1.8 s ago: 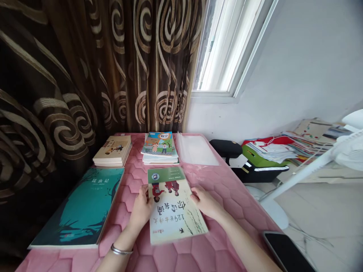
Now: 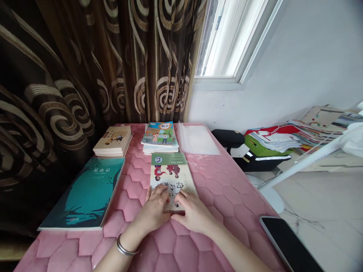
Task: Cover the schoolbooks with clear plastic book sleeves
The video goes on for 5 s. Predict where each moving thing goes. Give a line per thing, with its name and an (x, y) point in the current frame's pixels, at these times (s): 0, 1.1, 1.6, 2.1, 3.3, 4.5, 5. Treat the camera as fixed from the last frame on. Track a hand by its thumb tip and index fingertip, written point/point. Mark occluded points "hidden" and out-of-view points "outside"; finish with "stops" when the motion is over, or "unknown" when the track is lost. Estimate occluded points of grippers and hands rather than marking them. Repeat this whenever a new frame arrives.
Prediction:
cream and green poetry book: (171, 180) (173, 180) (172, 179) (171, 179) (171, 183) (171, 176) (173, 169)
left hand: (170, 215)/(171, 204) (150, 217)/(160, 205) (170, 217)/(171, 206) (158, 217)/(163, 204) (154, 205)/(164, 209) (144, 174)/(146, 169) (146, 169)/(149, 166)
right hand: (175, 215)/(176, 206) (203, 212)/(191, 201) (174, 213)/(178, 206) (189, 214)/(186, 205) (169, 157)/(169, 155) (194, 171)/(195, 177) (195, 167)/(196, 171)

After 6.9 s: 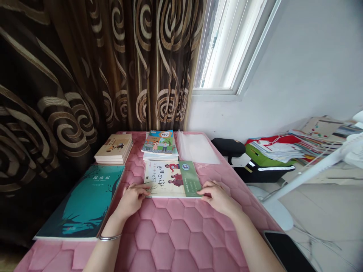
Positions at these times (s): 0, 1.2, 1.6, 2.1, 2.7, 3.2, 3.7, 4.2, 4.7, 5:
cream and green poetry book: (171, 178) (172, 179) (172, 179) (171, 180) (171, 186) (169, 201) (162, 205) (167, 194) (168, 194) (170, 186)
left hand: (143, 195)/(150, 196) (144, 196)/(152, 196) (142, 196)/(152, 195) (141, 198)/(150, 195) (145, 190)/(146, 192) (140, 188)/(136, 183) (140, 185)/(136, 176) (151, 186)/(153, 187) (151, 188)/(153, 188) (153, 185)/(154, 179)
right hand: (203, 196)/(196, 195) (195, 195)/(189, 195) (202, 197)/(195, 191) (195, 189)/(196, 180) (180, 175)/(183, 171) (174, 183)/(182, 185) (178, 190)/(177, 197) (185, 182)/(177, 185) (186, 183)/(178, 185) (189, 182)/(185, 181)

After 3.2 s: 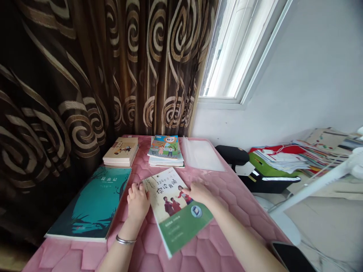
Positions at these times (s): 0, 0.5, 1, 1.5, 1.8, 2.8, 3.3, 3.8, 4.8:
cream and green poetry book: (176, 206) (168, 209) (175, 198) (176, 198) (178, 190) (179, 181) (177, 197) (178, 195) (111, 199)
left hand: (147, 191)/(143, 186) (147, 188)/(143, 179) (159, 190)/(160, 191) (159, 191)/(161, 192) (163, 188)/(162, 182) (161, 186)/(162, 183) (163, 190)/(159, 194) (163, 188)/(161, 193) (94, 192)/(92, 197)
right hand: (181, 188)/(188, 190) (185, 195)/(183, 202) (193, 187)/(185, 190) (194, 188)/(186, 190) (197, 187)/(193, 186) (202, 187)/(197, 187) (192, 190)/(195, 200) (194, 191)/(193, 194) (125, 200)/(131, 205)

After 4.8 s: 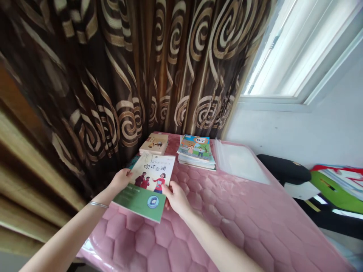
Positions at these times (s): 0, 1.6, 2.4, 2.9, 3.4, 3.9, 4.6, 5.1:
cream and green poetry book: (147, 182) (138, 179) (138, 180) (135, 179) stops
clear plastic book sleeve: hidden hidden hidden hidden hidden (240, 157) (219, 202) (215, 208)
left hand: (135, 174)/(133, 177) (120, 177)/(120, 176) (119, 177)/(119, 176) (149, 179)/(153, 169) (188, 194)/(187, 186) (189, 194)/(187, 186) (184, 185)/(184, 183) (190, 195)/(189, 186)
right hand: (161, 184)/(164, 190) (149, 185)/(149, 191) (149, 186)/(150, 190) (160, 194)/(161, 201) (227, 181)/(226, 186) (228, 167)/(227, 162) (209, 231)/(202, 229) (239, 199)/(239, 199)

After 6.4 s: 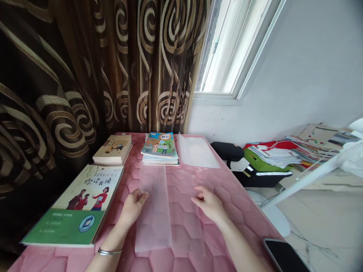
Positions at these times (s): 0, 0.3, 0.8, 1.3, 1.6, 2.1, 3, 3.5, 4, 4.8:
blue illustrated math textbook: (159, 144) (159, 144) (159, 144) (159, 144) (159, 144) (159, 144) (159, 144) (158, 144) (160, 150) (198, 205)
left hand: (146, 193)/(144, 200) (129, 194)/(128, 193) (130, 198)/(126, 191) (137, 199)/(141, 188) (136, 199)/(138, 188) (135, 205)/(138, 192) (147, 203)/(145, 188) stops
right hand: (196, 197)/(194, 189) (215, 197)/(213, 198) (217, 197)/(214, 193) (210, 196)/(202, 186) (206, 198)/(202, 187) (207, 199)/(202, 187) (175, 154)/(174, 157) (167, 151)/(169, 153) (169, 157)/(170, 159) (221, 220)/(214, 221)

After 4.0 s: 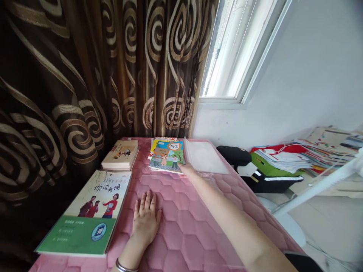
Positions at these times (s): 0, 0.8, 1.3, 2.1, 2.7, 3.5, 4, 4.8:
blue illustrated math textbook: (167, 156) (212, 214) (210, 216) (211, 214) (210, 216) (213, 217) stops
left hand: (157, 210)/(154, 195) (157, 209)/(154, 195) (157, 210)/(154, 194) (190, 248)/(185, 214) (194, 263)/(186, 214) (201, 262)/(185, 214) (199, 258)/(185, 215) (200, 264)/(185, 215)
right hand: (177, 163)/(177, 164) (236, 230)/(229, 231) (219, 196)/(224, 205) (223, 199)/(225, 206) (224, 199)/(224, 204) (224, 199)/(224, 204) (225, 199)/(225, 203) (219, 205)/(230, 215)

